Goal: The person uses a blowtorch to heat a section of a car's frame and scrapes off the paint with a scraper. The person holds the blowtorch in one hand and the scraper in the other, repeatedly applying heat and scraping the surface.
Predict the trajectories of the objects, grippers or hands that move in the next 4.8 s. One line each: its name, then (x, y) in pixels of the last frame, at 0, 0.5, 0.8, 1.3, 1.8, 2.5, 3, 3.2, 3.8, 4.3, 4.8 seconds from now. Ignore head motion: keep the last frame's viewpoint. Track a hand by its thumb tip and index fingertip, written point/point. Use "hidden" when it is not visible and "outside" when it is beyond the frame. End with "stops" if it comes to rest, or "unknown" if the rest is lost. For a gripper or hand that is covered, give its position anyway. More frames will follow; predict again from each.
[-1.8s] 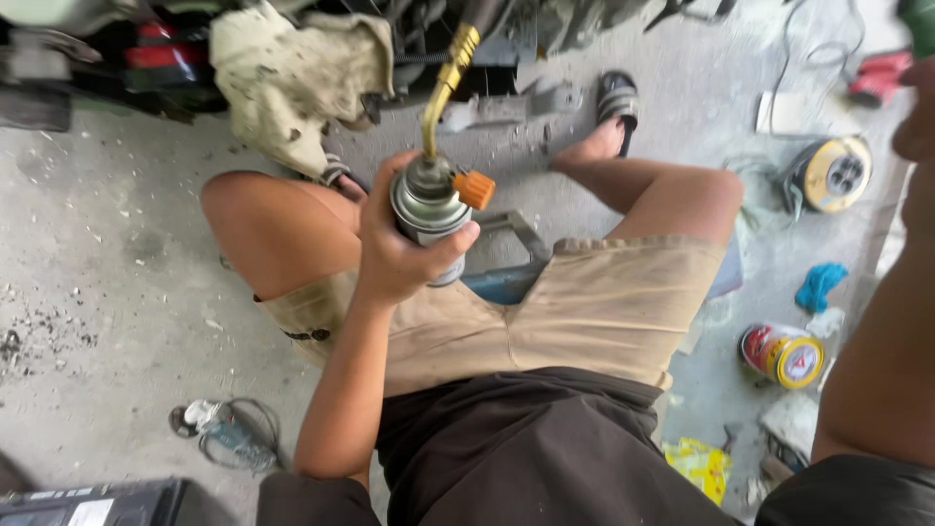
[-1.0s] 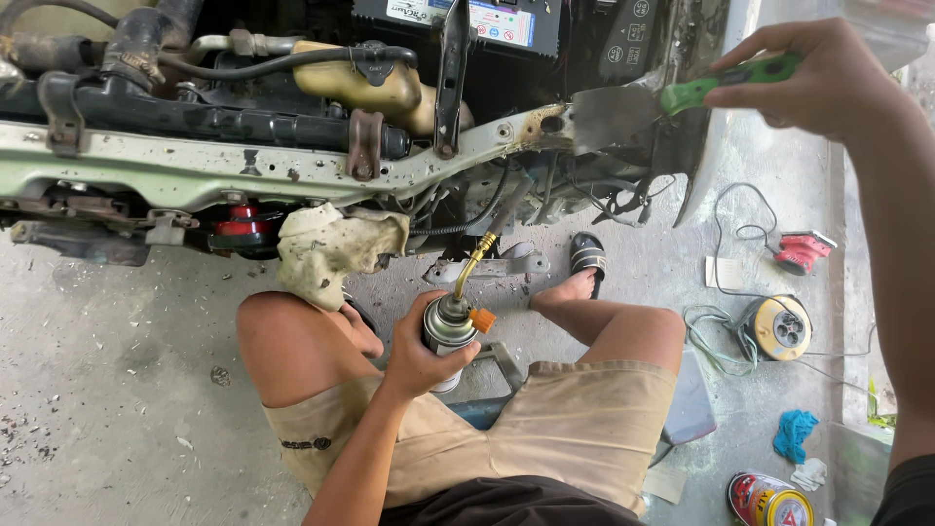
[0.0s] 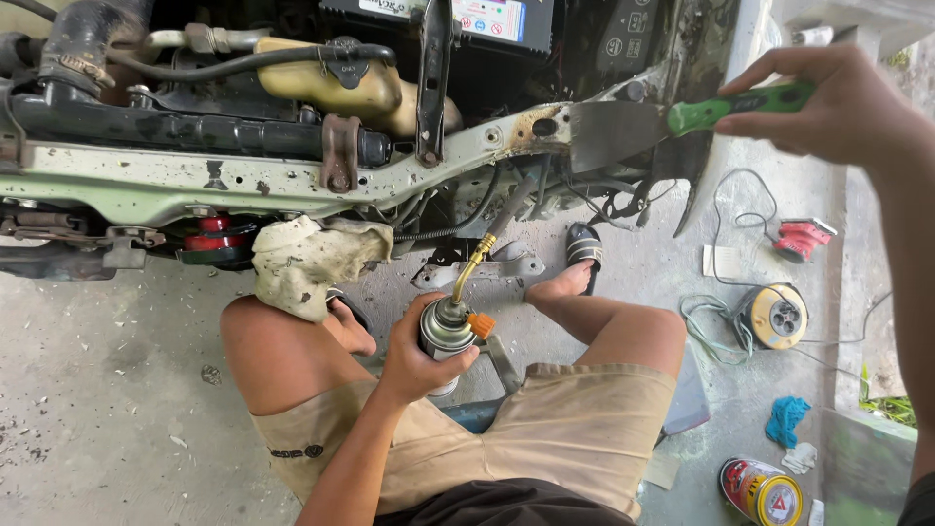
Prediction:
gas canister blowtorch: (447, 324) (445, 329) (440, 328) (438, 325) (432, 329) (427, 335) (423, 333) (428, 334) (425, 338) (427, 340) (443, 338)
green-handled scraper: (681, 118) (691, 111) (700, 93) (686, 83) (652, 97) (631, 105) (635, 110) (617, 131) (629, 114) (622, 110) (617, 125)
left hand: (475, 351)/(451, 306) (472, 353)/(447, 308) (469, 352)/(445, 309) (466, 351)/(441, 305) (459, 355)/(434, 312) (456, 359)/(430, 314) (453, 359)/(428, 315) (456, 360)/(432, 314) (449, 363)/(424, 320) (456, 365)/(430, 320) (467, 362)/(439, 322)
right hand: (731, 127)/(734, 99) (735, 113)/(743, 87) (735, 107)/(736, 78) (722, 99)/(722, 68) (691, 105)/(688, 80) (676, 109)/(672, 85) (684, 120)/(679, 91) (669, 137)/(662, 104) (661, 129)/(661, 94) (668, 118)/(667, 90) (660, 134)/(660, 100)

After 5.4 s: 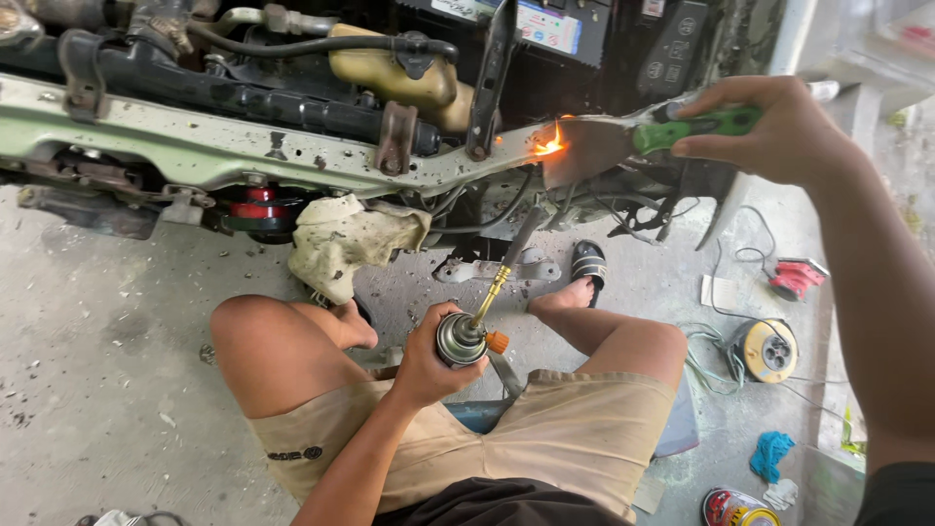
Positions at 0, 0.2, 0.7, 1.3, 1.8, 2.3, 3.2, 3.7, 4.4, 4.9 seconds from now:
gas canister blowtorch: (465, 335) (463, 336) (459, 337) (453, 344) (453, 345) (454, 344) (474, 327) (480, 318) (482, 326) (459, 329)
green-handled scraper: (644, 137) (652, 127) (665, 130) (679, 150) (648, 173) (644, 258) (720, 193) (660, 231) (667, 205) (613, 198)
left hand: (485, 359)/(463, 317) (481, 361)/(460, 318) (479, 362)/(457, 320) (474, 370)/(451, 328) (471, 370)/(448, 327) (474, 369)/(453, 326) (493, 353)/(471, 310) (496, 346)/(479, 300) (496, 356)/(480, 307) (479, 356)/(459, 313)
right hand: (687, 146)/(688, 118) (690, 137)/(695, 108) (704, 146)/(709, 114) (730, 167)/(718, 164) (680, 195)/(664, 189) (656, 297)/(657, 286) (807, 182)/(813, 196) (686, 251)/(717, 257) (680, 244)/(680, 218) (585, 251)/(610, 207)

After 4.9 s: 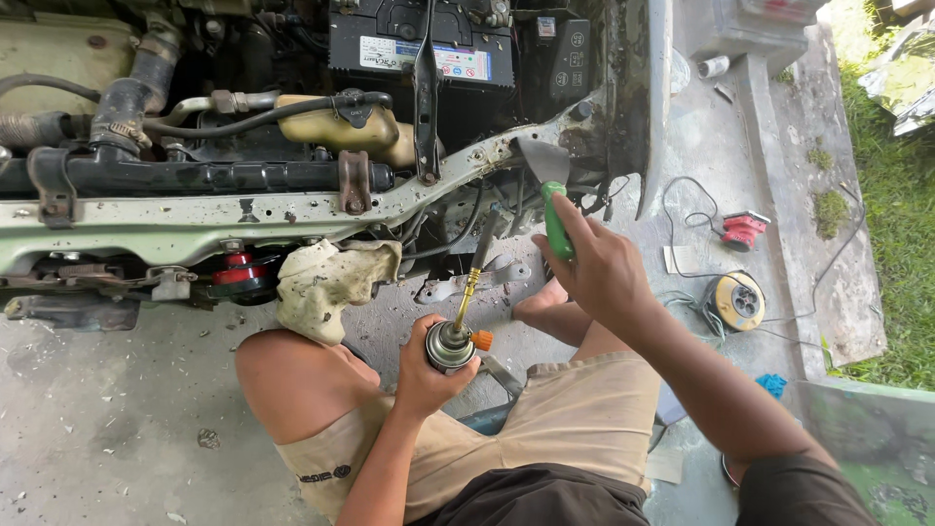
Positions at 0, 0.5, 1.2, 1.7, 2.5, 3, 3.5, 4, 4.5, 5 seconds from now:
green-handled scraper: (554, 190) (535, 181) (530, 180) (550, 184) (543, 191) (558, 167) (623, 166) (598, 188) stops
right hand: (542, 241)/(554, 198) (510, 219)/(529, 183) (504, 223)/(526, 180) (541, 220)/(553, 182) (532, 238)/(543, 192) (530, 208)/(549, 174) (611, 207)/(623, 169) (586, 229)/(593, 193) (577, 229)/(584, 194) (593, 231)/(593, 198)

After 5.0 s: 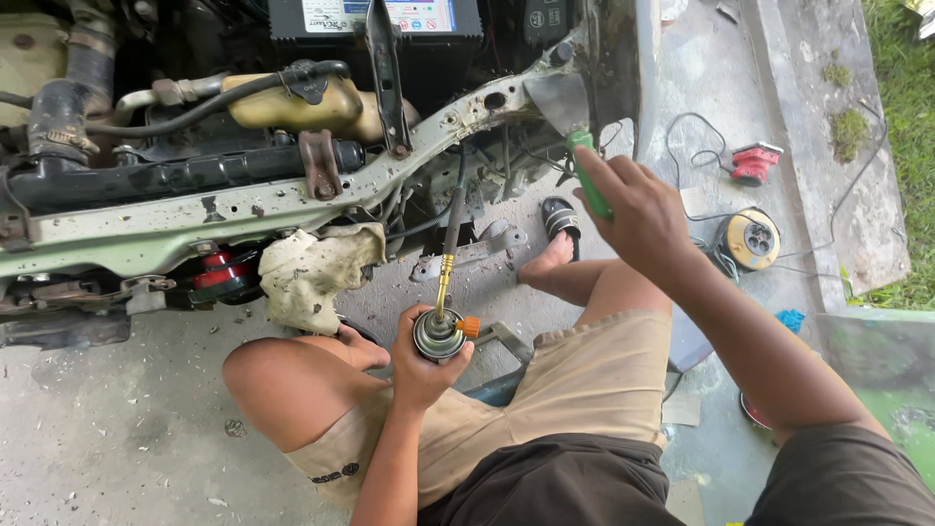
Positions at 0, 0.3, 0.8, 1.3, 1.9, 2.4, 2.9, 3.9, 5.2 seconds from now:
gas canister blowtorch: (438, 330) (439, 326) (443, 324) (445, 323) (447, 323) (436, 325) (443, 320) (463, 318) (446, 318)
green-handled scraper: (579, 140) (593, 129) (596, 132) (595, 136) (594, 128) (546, 101) outside (565, 270) (560, 144)
left hand: (468, 342)/(433, 310) (471, 342)/(437, 309) (473, 339)/(438, 307) (473, 336)/(438, 305) (474, 338)/(440, 304) (468, 337)/(432, 306) (471, 334)/(437, 305) (488, 337)/(457, 303) (474, 336)/(439, 305)
right hand: (579, 184)/(575, 148) (605, 183)/(599, 139) (609, 182)/(599, 138) (600, 183)/(593, 139) (606, 175)/(600, 129) (555, 151)/(552, 102) outside (603, 285)/(581, 293) (556, 185)/(563, 154)

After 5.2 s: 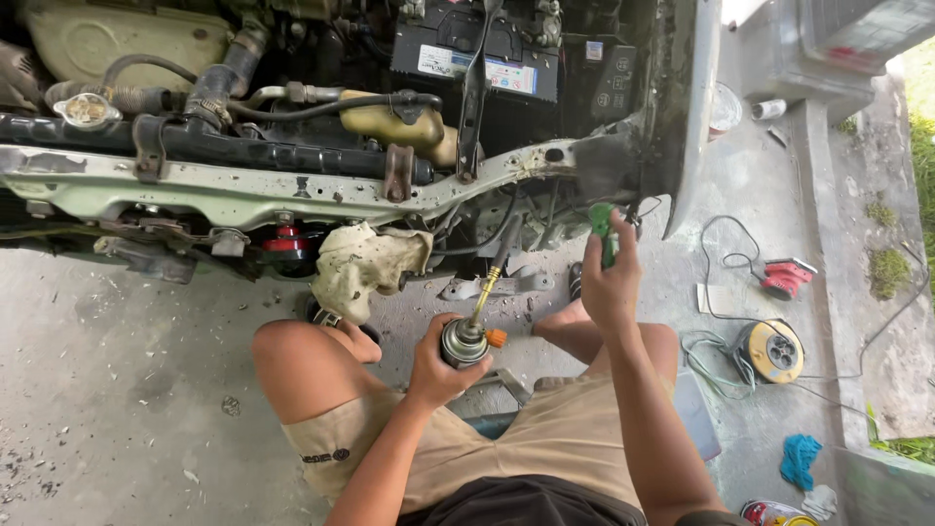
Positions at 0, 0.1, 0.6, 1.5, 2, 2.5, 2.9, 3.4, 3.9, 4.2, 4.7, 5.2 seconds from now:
gas canister blowtorch: (466, 338) (467, 338) (475, 335) (495, 314) (509, 291) (511, 297) (531, 299) (560, 309) (557, 314) (547, 313) stops
green-handled scraper: (602, 209) (606, 210) (598, 228) (603, 222) (619, 201) (604, 212) (623, 208) (625, 191) (616, 200) (609, 200) (622, 202) (691, 229)
left hand: (487, 361)/(462, 325) (489, 360)/(466, 322) (499, 348)/(472, 312) (519, 331)/(490, 293) (537, 318)/(504, 285) (537, 319)/(504, 287) (569, 317)/(519, 291) (599, 336)/(541, 305) (596, 338)/(537, 301) (589, 341)/(531, 302) (580, 341)/(525, 304) (579, 337)/(528, 300)
right hand: (591, 243)/(603, 219) (602, 241)/(616, 217) (605, 242)/(618, 220) (609, 246)/(616, 225) (610, 241)/(618, 221) (616, 241)/(622, 219) (631, 237)/(631, 229) (618, 233)/(615, 240) (622, 227)/(617, 234) (613, 229)/(608, 234) (620, 237)/(611, 241) (685, 280)/(680, 263)

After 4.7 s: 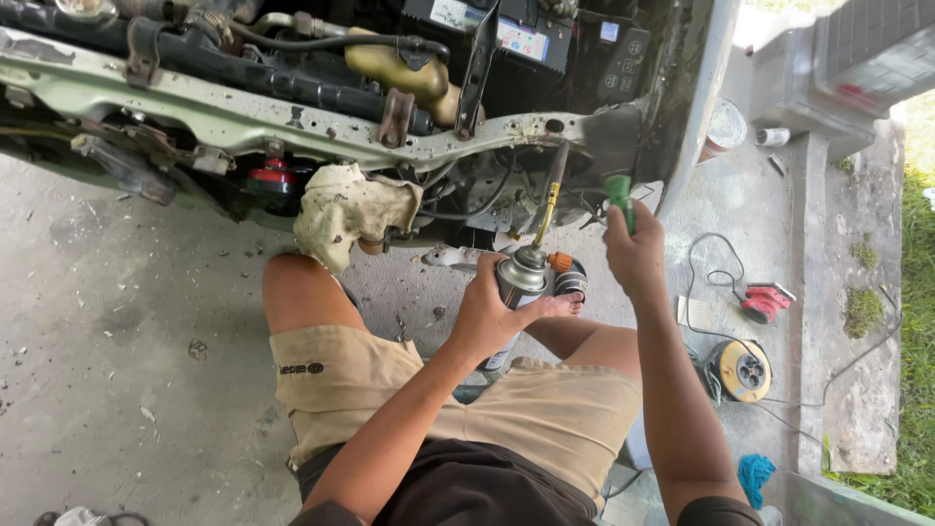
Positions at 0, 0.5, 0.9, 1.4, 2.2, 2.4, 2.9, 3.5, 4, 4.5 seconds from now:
gas canister blowtorch: (522, 273) (522, 272) (506, 259) (513, 263) (475, 295) (477, 296) (472, 284) (488, 281) stops
green-handled scraper: (618, 180) (681, 213) (614, 262) (602, 262) (657, 175) (665, 140) (661, 133) (658, 148) (654, 153) (640, 166)
left hand: (555, 303)/(507, 264) (555, 299)/(511, 261) (536, 288)/(495, 248) (547, 287)/(506, 255) (499, 318)/(470, 279) (502, 319)/(471, 281) (501, 305)/(469, 270) (512, 303)/(482, 266) stops
right hand: (611, 215)/(601, 219) (668, 263)/(665, 247) (609, 300)/(591, 270) (600, 300)/(584, 269) (678, 208)/(687, 184) (695, 165)/(695, 140) (697, 147)/(694, 126) (690, 163)/(689, 142) (682, 173)/(684, 151) (675, 189)/(676, 167)

